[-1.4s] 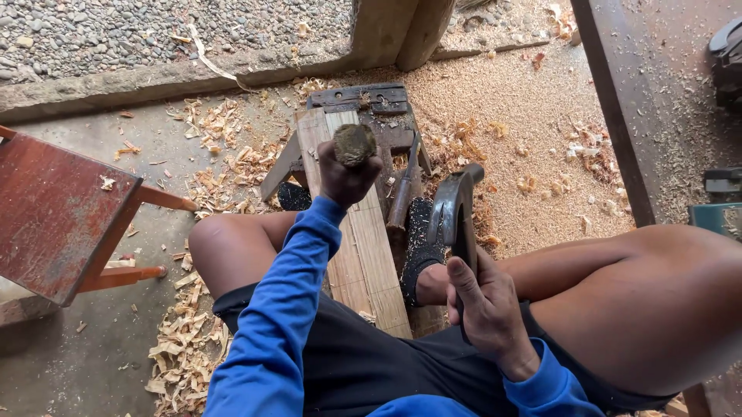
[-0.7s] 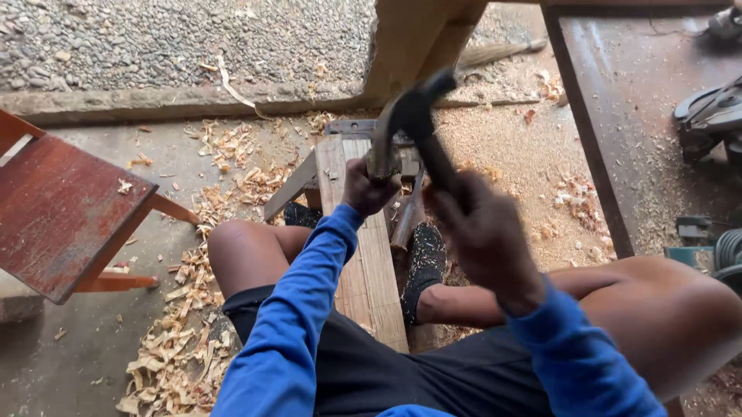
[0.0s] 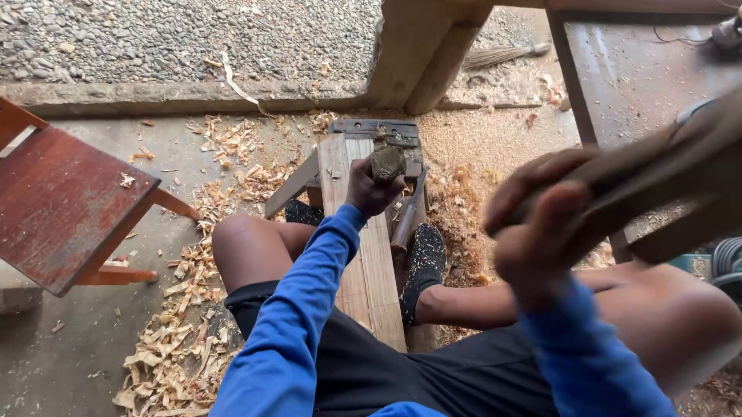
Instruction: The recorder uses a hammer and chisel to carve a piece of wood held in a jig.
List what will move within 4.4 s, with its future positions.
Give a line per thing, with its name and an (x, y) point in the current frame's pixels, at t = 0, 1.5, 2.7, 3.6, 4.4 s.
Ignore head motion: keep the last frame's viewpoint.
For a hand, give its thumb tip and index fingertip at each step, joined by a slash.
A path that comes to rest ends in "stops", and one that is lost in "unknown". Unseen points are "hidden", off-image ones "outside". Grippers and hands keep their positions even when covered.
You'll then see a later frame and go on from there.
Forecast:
claw hammer: (643, 174) (460, 246) (405, 173) (469, 261) (465, 250)
chisel with thick worn wooden handle: (384, 168) (350, 164) (363, 157) (334, 124) (338, 148)
left hand: (403, 179)/(399, 167) (376, 166)/(369, 155) (391, 167)/(378, 150) (357, 126)/(353, 121) (365, 150)/(362, 148)
right hand: (513, 193)/(493, 207) (456, 257)/(449, 273) (405, 199)/(426, 200) (461, 275)/(456, 294) (459, 264)/(451, 280)

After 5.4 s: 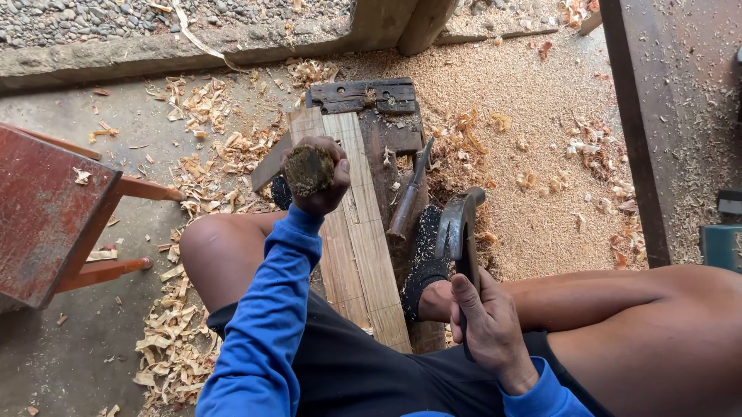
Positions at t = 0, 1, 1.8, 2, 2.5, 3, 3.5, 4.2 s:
claw hammer: (465, 257) (462, 233) (690, 147) (384, 188) (394, 184) (465, 243) (458, 229) (455, 234)
chisel with thick worn wooden handle: (311, 173) (325, 141) (347, 151) (347, 150) (346, 148) (319, 125) (320, 136) (298, 118)
left hand: (345, 162)/(333, 156) (357, 146)/(342, 143) (373, 160)/(366, 138) (374, 162)/(364, 139) (359, 142)/(357, 130) (349, 127)/(337, 111) (347, 134)/(345, 147) (329, 118)/(324, 104)
right hand: (461, 279)/(452, 292) (459, 266)/(450, 275) (504, 179)/(482, 172) (388, 221)/(412, 210) (388, 216)/(409, 217) (459, 265)/(449, 274) (454, 258)/(444, 266) (449, 256)/(443, 268)

